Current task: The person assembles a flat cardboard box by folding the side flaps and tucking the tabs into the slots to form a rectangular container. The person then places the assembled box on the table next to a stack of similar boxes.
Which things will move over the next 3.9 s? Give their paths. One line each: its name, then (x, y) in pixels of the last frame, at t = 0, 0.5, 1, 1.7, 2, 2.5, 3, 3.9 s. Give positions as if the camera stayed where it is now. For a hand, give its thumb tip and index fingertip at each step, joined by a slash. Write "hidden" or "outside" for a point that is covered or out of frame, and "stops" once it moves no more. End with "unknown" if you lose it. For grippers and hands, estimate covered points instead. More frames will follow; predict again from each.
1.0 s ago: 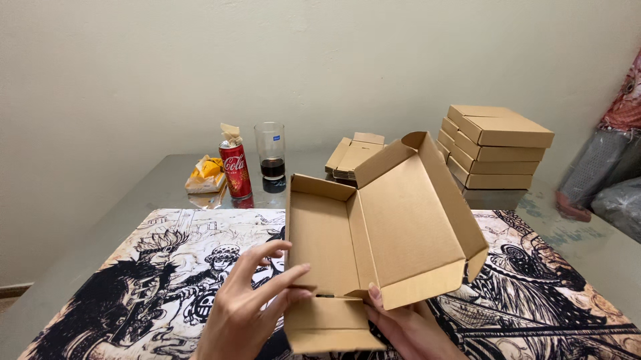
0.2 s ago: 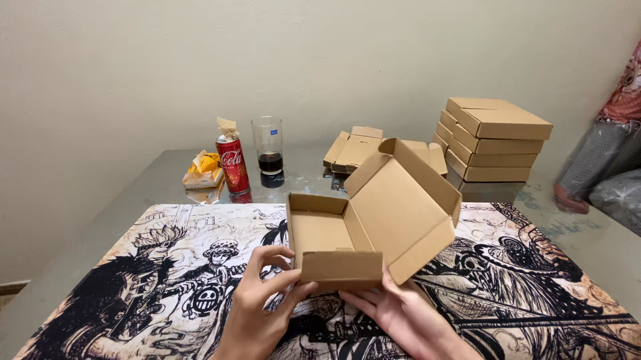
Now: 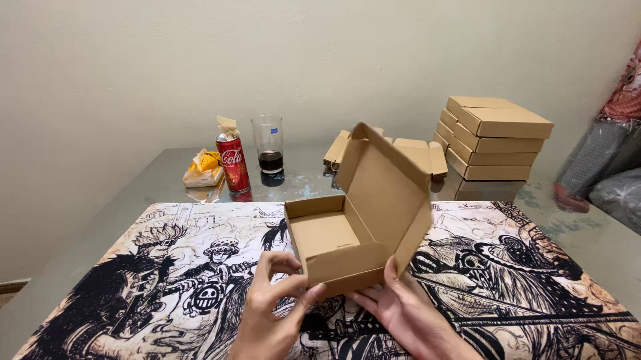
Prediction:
brown cardboard mailer box: (356, 222) (365, 223) (427, 278) (360, 240) (327, 233) (349, 247) (365, 269) (342, 217)
left hand: (321, 292)/(316, 288) (346, 315)/(320, 267) (354, 346)/(343, 312) (345, 322)/(335, 310) (342, 311)/(321, 289) (299, 285)/(284, 234) (307, 329)/(300, 238) (279, 276)/(282, 238)
right hand: (390, 266)/(369, 254) (373, 282)/(378, 258) (357, 296)/(334, 295) (363, 306)/(361, 277) (366, 282)/(358, 259) (402, 260)/(398, 251) (418, 250)/(407, 249) (414, 253)/(396, 236)

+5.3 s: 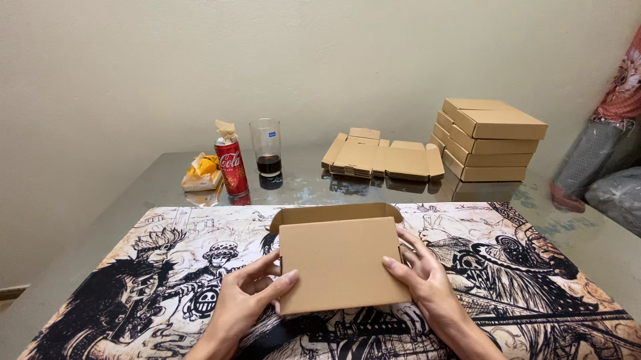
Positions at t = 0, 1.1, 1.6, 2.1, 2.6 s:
brown cardboard mailer box: (340, 262) (331, 269) stops
left hand: (292, 280)/(283, 255) (286, 279)/(265, 230) (289, 282)/(270, 229) (288, 276)/(267, 234) (289, 276)/(273, 222)
right hand: (389, 266)/(397, 231) (384, 272)/(393, 225) (383, 279)/(398, 221) (385, 274)/(397, 223) (386, 276)/(395, 215)

